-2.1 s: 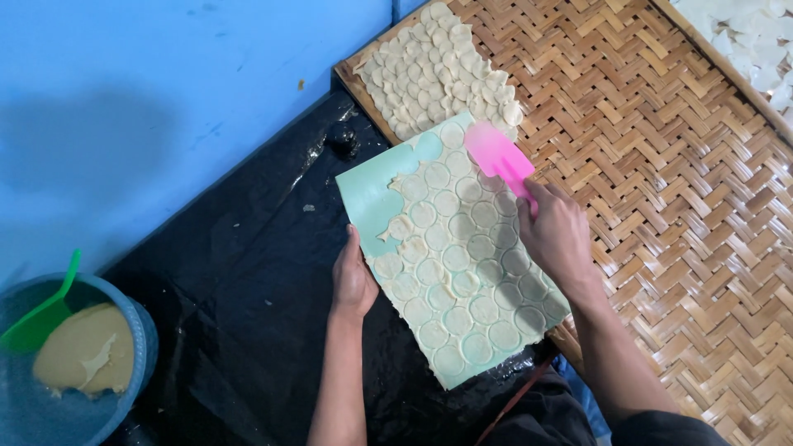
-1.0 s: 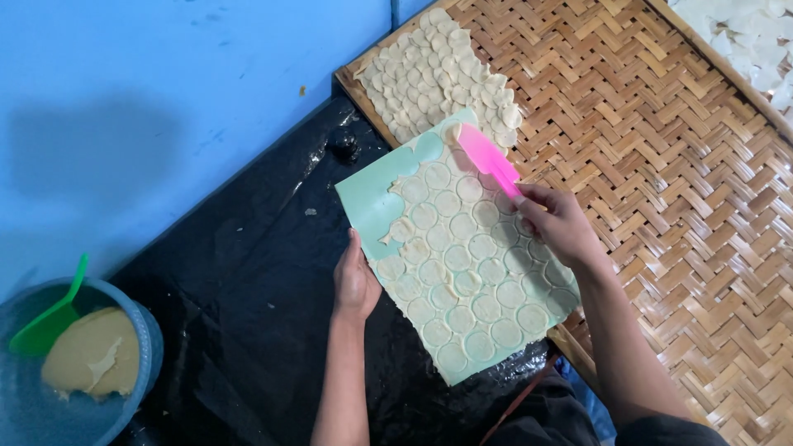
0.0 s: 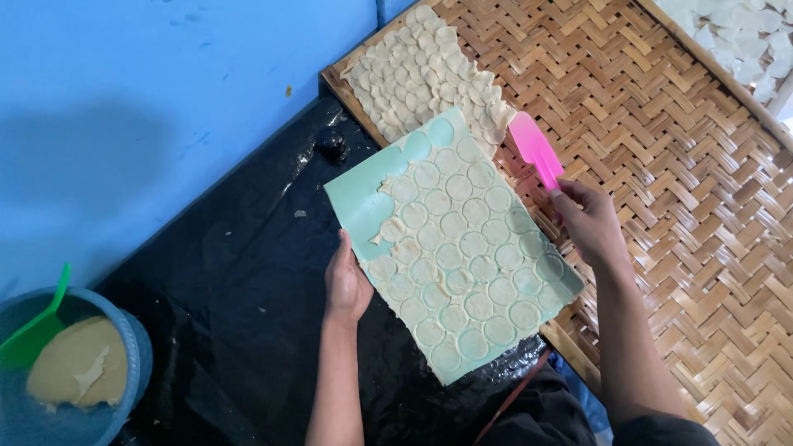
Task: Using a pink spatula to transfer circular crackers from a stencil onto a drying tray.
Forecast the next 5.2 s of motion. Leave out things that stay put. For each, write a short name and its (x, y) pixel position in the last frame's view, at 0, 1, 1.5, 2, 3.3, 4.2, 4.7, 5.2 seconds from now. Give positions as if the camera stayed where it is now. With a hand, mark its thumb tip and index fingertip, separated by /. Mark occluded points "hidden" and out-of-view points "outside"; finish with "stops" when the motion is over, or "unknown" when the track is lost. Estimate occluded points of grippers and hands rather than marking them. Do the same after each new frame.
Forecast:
pink plastic spatula: (537, 150) (519, 163) (520, 174) (510, 175) (452, 110) (521, 78) (540, 90) (525, 97)
round dough cracker: (468, 150) (468, 150) (468, 150) (468, 150) (454, 146) (490, 130) (533, 137) (524, 144)
right hand: (554, 193)/(550, 186) (538, 203)/(546, 189) (544, 211)/(545, 197) (533, 208)/(536, 198) (463, 168)/(481, 159) (493, 122)/(493, 124) (539, 131)/(540, 132) (534, 133)/(534, 132)

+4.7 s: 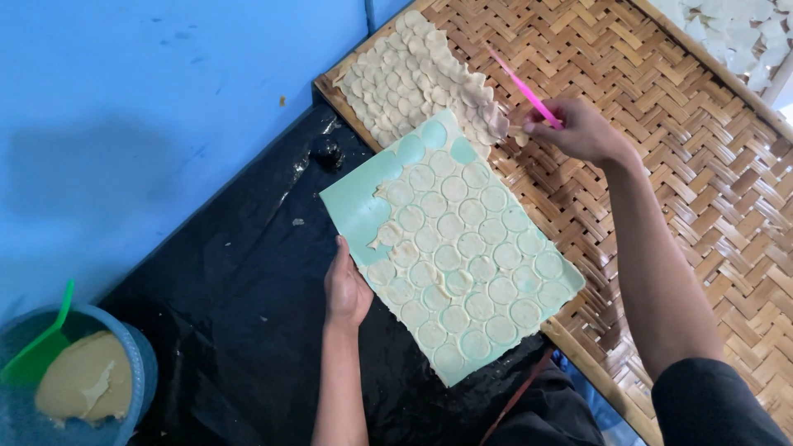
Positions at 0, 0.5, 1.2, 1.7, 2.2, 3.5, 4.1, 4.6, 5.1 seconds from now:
pink plastic spatula: (525, 90) (512, 98) (510, 72) (491, 172) (490, 186) (495, 190) (488, 193) (498, 202) (494, 203)
green stencil sheet: (450, 248) (450, 248) (451, 248) (446, 249) (443, 248) (435, 246) (426, 249) (436, 262) (435, 262)
round dough cracker: (520, 136) (513, 143) (511, 124) (497, 119) stops
left hand: (337, 237)/(365, 223) (338, 238)/(367, 224) (338, 238)/(368, 224) (337, 240)/(366, 225) (339, 238)/(365, 226) (344, 218)/(367, 207) (321, 218)/(354, 208) (328, 232)/(356, 220) (329, 233)/(356, 222)
right hand: (526, 130)/(528, 131) (522, 132)/(522, 131) (521, 110)/(523, 109) (518, 205)/(524, 194) (513, 225)/(513, 209) (502, 232)/(505, 227) (505, 239)/(506, 223) (517, 246)/(517, 231) (511, 243)/(511, 230)

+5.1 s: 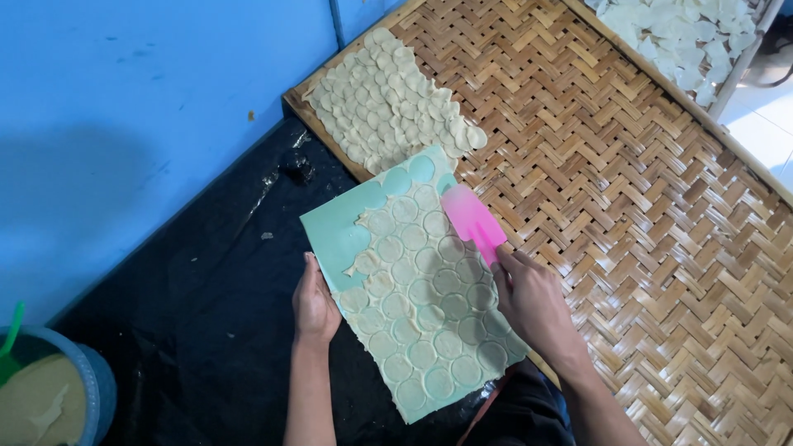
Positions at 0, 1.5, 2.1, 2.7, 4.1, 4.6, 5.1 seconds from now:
pink plastic spatula: (477, 225) (472, 224) (475, 206) (471, 204) (421, 160) (434, 145) (424, 137)
round dough cracker: hidden (428, 200) (432, 206) (432, 206) (435, 205) (438, 199) (409, 199)
left hand: (305, 255)/(334, 241) (305, 255)/(335, 242) (304, 255)/(336, 240) (306, 256)/(337, 241) (308, 252)/(336, 238) (307, 252)/(336, 239) (310, 253)/(309, 222)
right hand: (494, 268)/(493, 253) (507, 257)/(500, 247) (515, 241)/(507, 218) (519, 235)/(508, 215) (448, 208)/(454, 199) (448, 193)/(458, 189) (419, 191)/(424, 187)

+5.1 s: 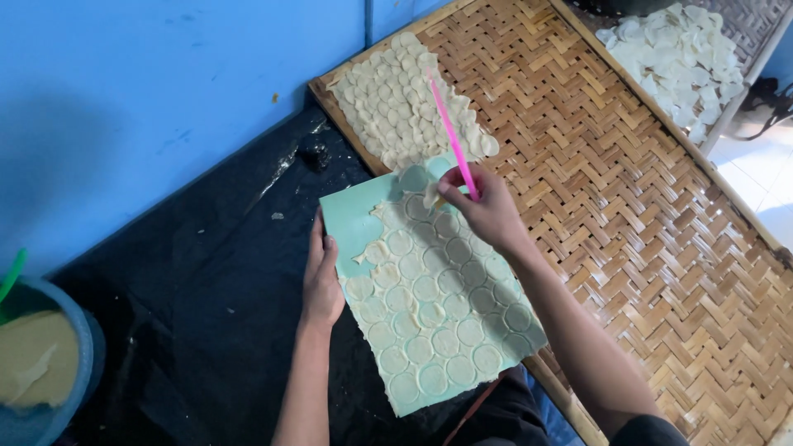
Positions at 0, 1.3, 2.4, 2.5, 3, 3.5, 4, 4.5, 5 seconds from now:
pink plastic spatula: (452, 136) (346, 177) (493, 94) (488, 89) (490, 74) (500, 129) (504, 211) (482, 216) (468, 208)
round dough cracker: (432, 195) (360, 231) (489, 127) stops
left hand: (329, 237)/(327, 208) (356, 241)/(357, 236) (350, 236)/(360, 237) (353, 237)/(360, 237) (351, 238)/(359, 238) (343, 235)/(361, 237) (349, 243)/(356, 241) (358, 243)/(357, 241) (355, 241)/(356, 244)
right hand: (442, 188)/(445, 185) (362, 228)/(369, 221) (493, 131)/(492, 128) (488, 127)/(489, 124) (488, 117)/(494, 116) (500, 176)/(501, 171) (531, 245)/(536, 235) (509, 249)/(514, 234) (498, 233)/(500, 217)

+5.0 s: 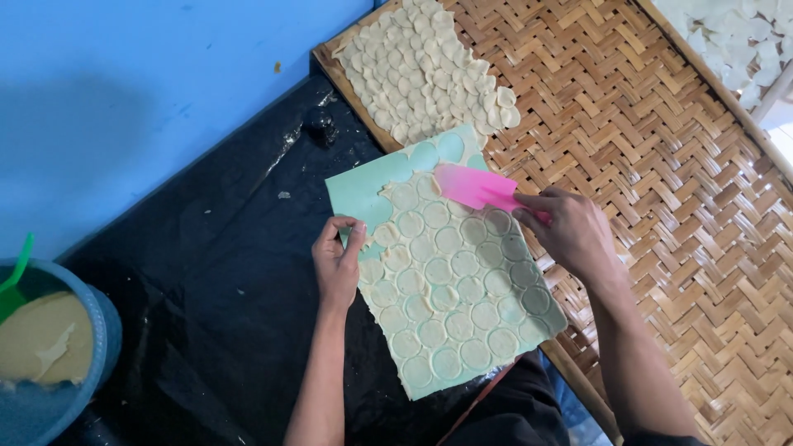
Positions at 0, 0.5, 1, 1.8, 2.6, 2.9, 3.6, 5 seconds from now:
pink plastic spatula: (481, 190) (472, 195) (448, 195) (433, 191) (536, 96) (536, 99) (482, 167) (461, 199)
crumpled dough cracker: (446, 193) (423, 188) (399, 186) (391, 178) (496, 81) (496, 84) stops
left hand: (361, 225)/(362, 228) (355, 223)/(363, 228) (361, 227)/(363, 210) (366, 231)/(362, 226) (357, 232)/(366, 227) (359, 232)/(363, 229) (343, 234)/(354, 232) (334, 234)/(330, 221)
right hand: (513, 217)/(515, 200) (516, 225)/(510, 215) (493, 229)/(482, 220) (471, 227)/(463, 216) (557, 124)/(562, 119) (562, 129)/(567, 116) (522, 199)/(521, 182) (497, 231)/(492, 212)

